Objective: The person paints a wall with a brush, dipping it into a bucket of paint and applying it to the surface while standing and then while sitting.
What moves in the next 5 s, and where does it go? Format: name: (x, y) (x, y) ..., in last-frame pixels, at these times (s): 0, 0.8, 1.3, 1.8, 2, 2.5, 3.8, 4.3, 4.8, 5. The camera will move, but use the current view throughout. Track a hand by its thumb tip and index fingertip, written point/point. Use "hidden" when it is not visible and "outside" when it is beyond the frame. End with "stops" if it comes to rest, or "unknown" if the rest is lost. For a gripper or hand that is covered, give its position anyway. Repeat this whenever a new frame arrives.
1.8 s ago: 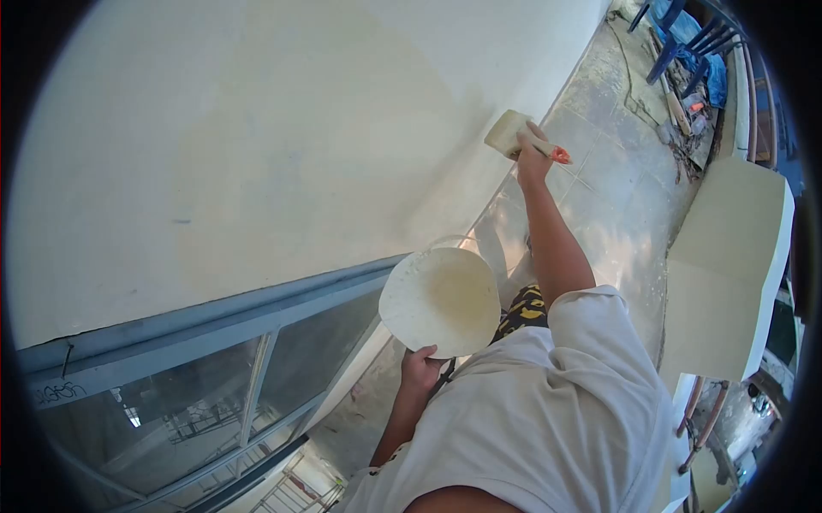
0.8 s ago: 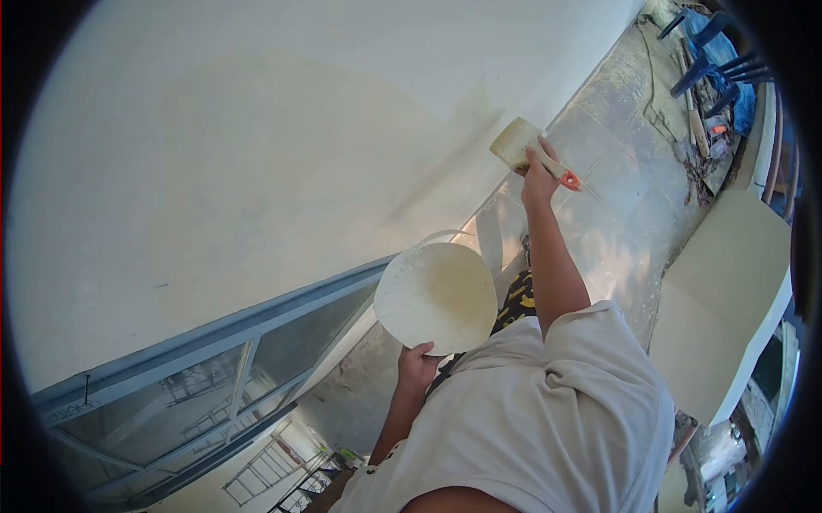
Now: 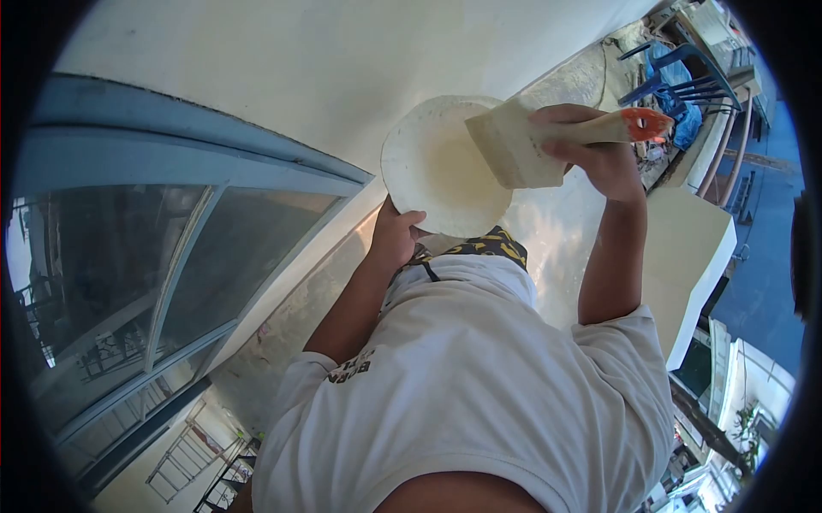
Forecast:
white paint bucket: (447, 165) (434, 198) (437, 190) (447, 177) (464, 153) (475, 147) (412, 208) (407, 214) stops
wide paintbrush with orange-tipped handle: (546, 139) (469, 176) (495, 211) (501, 179) (530, 146) (554, 128) (494, 83) (504, 64) (510, 50) (503, 81)
left hand: (422, 213)/(417, 186) (417, 246)/(410, 206) (416, 237)/(411, 202) (437, 221)/(427, 194) (462, 196)/(450, 174) (482, 189)/(464, 170) (399, 247)/(393, 227) (397, 253)/(388, 235) (397, 254)/(390, 235) (393, 258)/(384, 239)
right hand: (549, 143)/(537, 117) (460, 182)/(450, 156) (489, 216)/(483, 194) (493, 195)/(488, 179) (525, 158)/(523, 141) (549, 141)/(545, 126) (496, 76)/(501, 72) (506, 60)/(511, 55) (512, 50)/(516, 44) (505, 79)/(507, 73)

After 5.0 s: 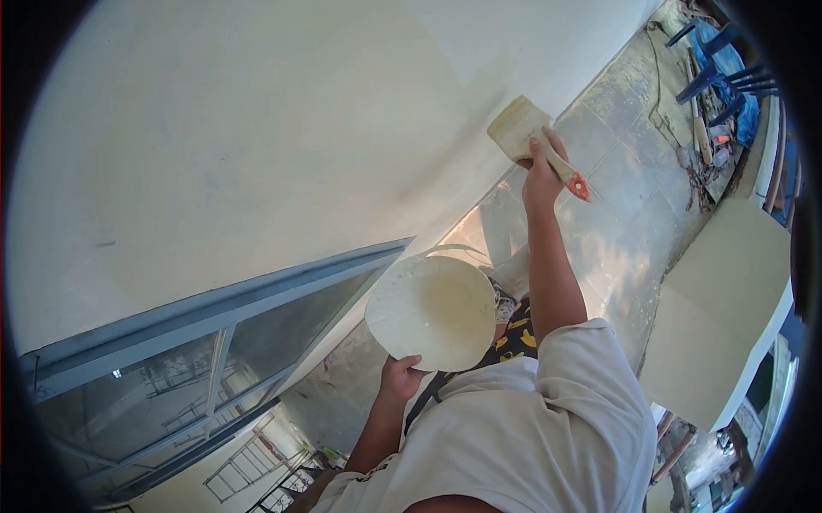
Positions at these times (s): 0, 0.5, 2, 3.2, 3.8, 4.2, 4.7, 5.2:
white paint bucket: (430, 312) (426, 314) (435, 304) (438, 277) (446, 274) (440, 277) (434, 291) (417, 310)
wide paintbrush with orange-tipped handle: (532, 141) (552, 141) (523, 22) (510, 25) (500, 1) hidden hidden hidden
left hand: (416, 359)/(412, 332) (413, 359)/(409, 333) (423, 355)/(417, 327) (424, 335)/(416, 299) (432, 331)/(422, 293) (428, 334)/(420, 297) (422, 347)/(415, 309) (408, 360)/(401, 324)
right hand: (533, 139)/(537, 127) (553, 138)/(562, 128) (544, 20)/(552, 2) (517, 26)/(534, 3) outside unknown

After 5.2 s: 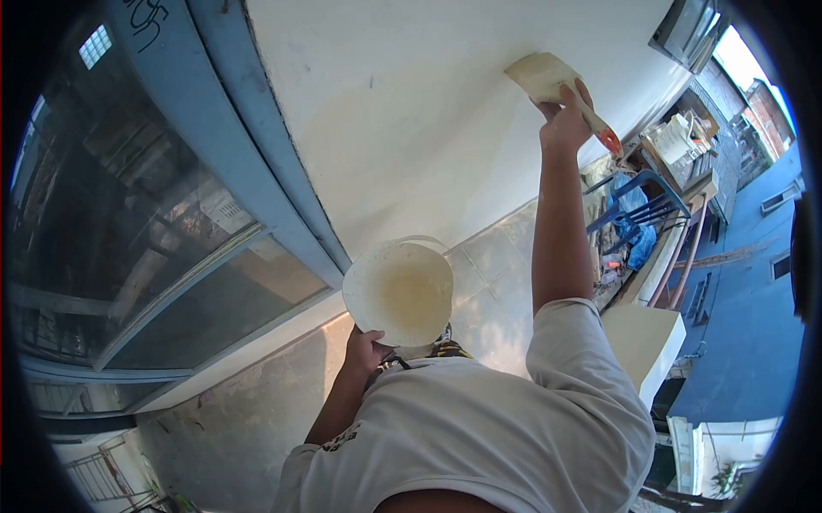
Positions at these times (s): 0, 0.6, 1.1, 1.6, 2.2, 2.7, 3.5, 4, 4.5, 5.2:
white paint bucket: (398, 292) (378, 308) (406, 295) (457, 297) (465, 294) (473, 269) (508, 247) (502, 246) (493, 262) (494, 274)
wide paintbrush with orange-tipped handle: (559, 92) (587, 173) (563, 260) (580, 246) (572, 250) (577, 240) (588, 221) (583, 227) (550, 249) (539, 268)
left hand: (381, 333)/(374, 308) (364, 341)/(362, 327) (395, 324)/(390, 315) (461, 328)/(450, 320) (468, 324)/(457, 316) (475, 296)/(461, 289) (512, 271)/(497, 266) (494, 260)/(485, 257) (487, 274)/(481, 271) (485, 285)/(481, 279)
right hand: (564, 88)/(573, 80) (599, 175)/(609, 155) (575, 262)/(566, 257) (591, 243)/(584, 239) (583, 249)/(577, 245) (589, 237)/(583, 232) (598, 218)/(592, 215) (592, 225)/(588, 220) (558, 248)/(556, 244) (547, 272)/(550, 265)

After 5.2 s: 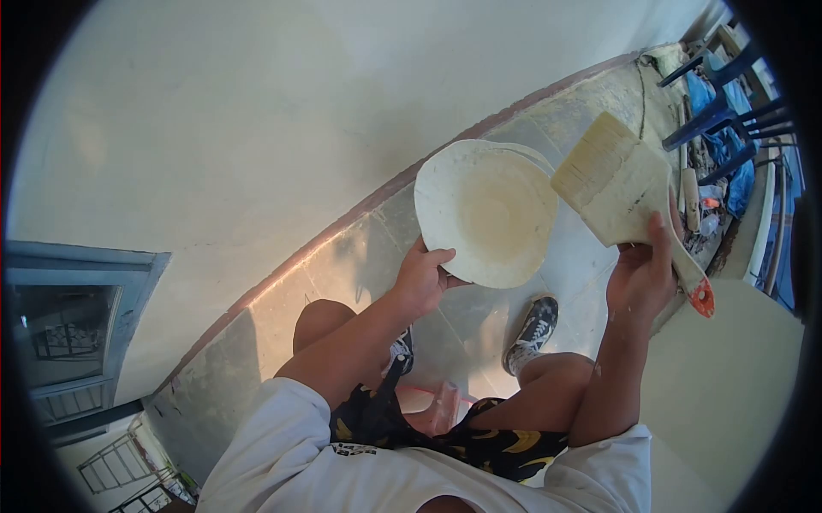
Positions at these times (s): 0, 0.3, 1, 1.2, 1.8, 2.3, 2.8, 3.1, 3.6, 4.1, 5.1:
white paint bucket: (485, 212) (478, 281) (462, 357) (483, 354) (526, 220) (491, 175) (430, 281) (429, 264) (423, 227) (409, 213) (369, 210)
wide paintbrush with orange-tipped handle: (628, 199) (628, 268) (524, 357) (549, 352) (579, 242) (548, 182) (512, 255) (498, 250) (488, 232) (461, 195) (406, 172)
small pink plastic stool: (434, 407) (434, 407) (434, 407) (434, 407) (424, 408) (459, 363) (432, 374) stops
left hand: (453, 248)/(450, 226) (432, 321)/(435, 281) (408, 388)/(419, 349) (422, 381)/(436, 349) (451, 389)/(440, 389) (480, 342)/(470, 335) (331, 310)/(396, 275) (369, 288)/(403, 270) (357, 227)/(397, 224) (343, 222)/(378, 204) (315, 241)/(337, 195)
right hand: (663, 218)/(663, 188) (658, 290)/(664, 245) (548, 350)/(543, 328) (567, 346)/(563, 327) (599, 224)/(592, 217) (564, 165)/(562, 158) (524, 237)/(518, 217) (506, 233)/(507, 216) (484, 226)/(500, 203) (449, 188)/(464, 173) (386, 168)/(409, 152)

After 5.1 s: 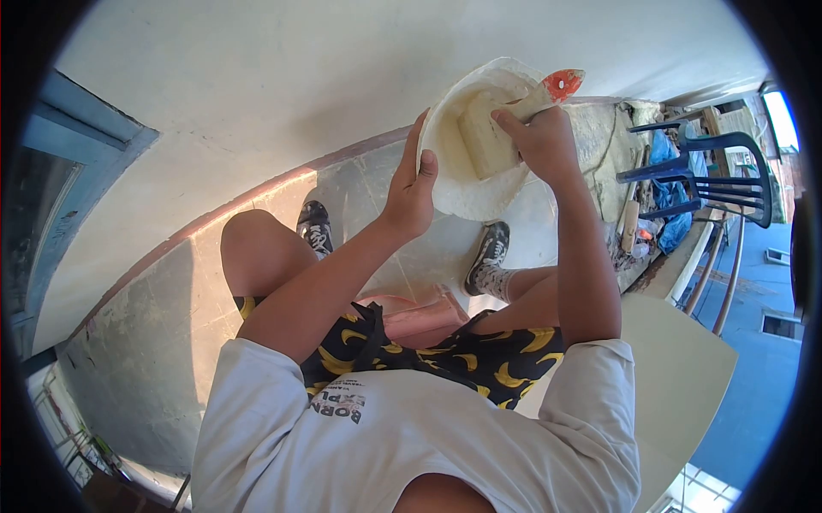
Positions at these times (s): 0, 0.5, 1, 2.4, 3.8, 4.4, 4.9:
white paint bucket: (480, 141) (471, 138) (420, 194) (348, 198) (366, 202) stops
wide paintbrush with orange-tipped handle: (506, 126) (516, 132) (472, 199) (458, 132) (460, 66) (473, 69) (435, 105)
left hand: (429, 149)/(430, 119) (421, 144)/(420, 121) (370, 192)/(394, 196) (298, 212)/(321, 206) (311, 208)/(334, 209) stops
right hand: (498, 115)/(507, 112) (512, 119)/(516, 115) (478, 202)/(484, 186) (471, 130)/(481, 123) (471, 59)/(485, 55) (483, 61)/(496, 57) (440, 94)/(453, 89)

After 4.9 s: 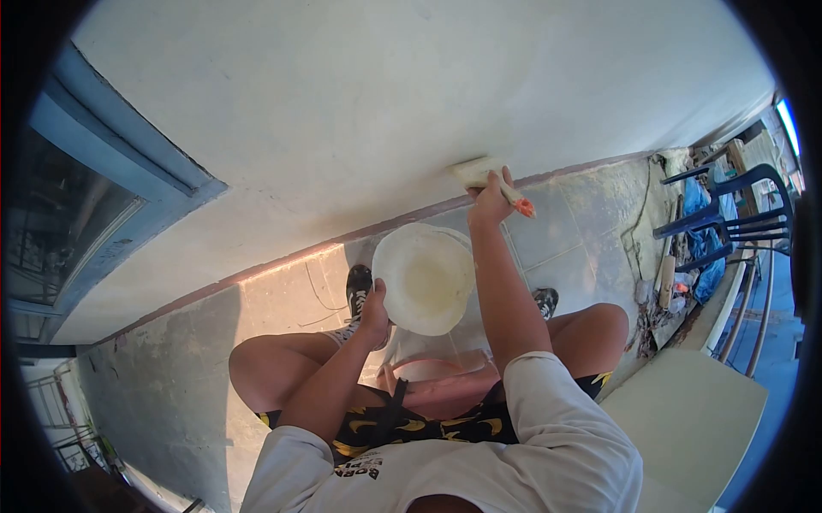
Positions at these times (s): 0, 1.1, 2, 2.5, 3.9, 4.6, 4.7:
white paint bucket: (424, 278) (432, 275) (428, 276) (456, 266) (548, 253) hidden hidden
wide paintbrush with orange-tipped handle: (489, 181) (514, 115) (527, 177) (576, 152) (566, 238) stops
left hand: (378, 276)/(393, 277) (384, 273)/(399, 271) (381, 275)/(396, 275) (412, 258)/(425, 261) (511, 253)/(514, 233) unknown
right hand: (494, 171)/(504, 165) (517, 99)/(532, 92) (535, 176)/(545, 169) (595, 154)/(602, 139) (563, 239)/(570, 218) (556, 240)/(563, 219) (554, 239)/(562, 218)

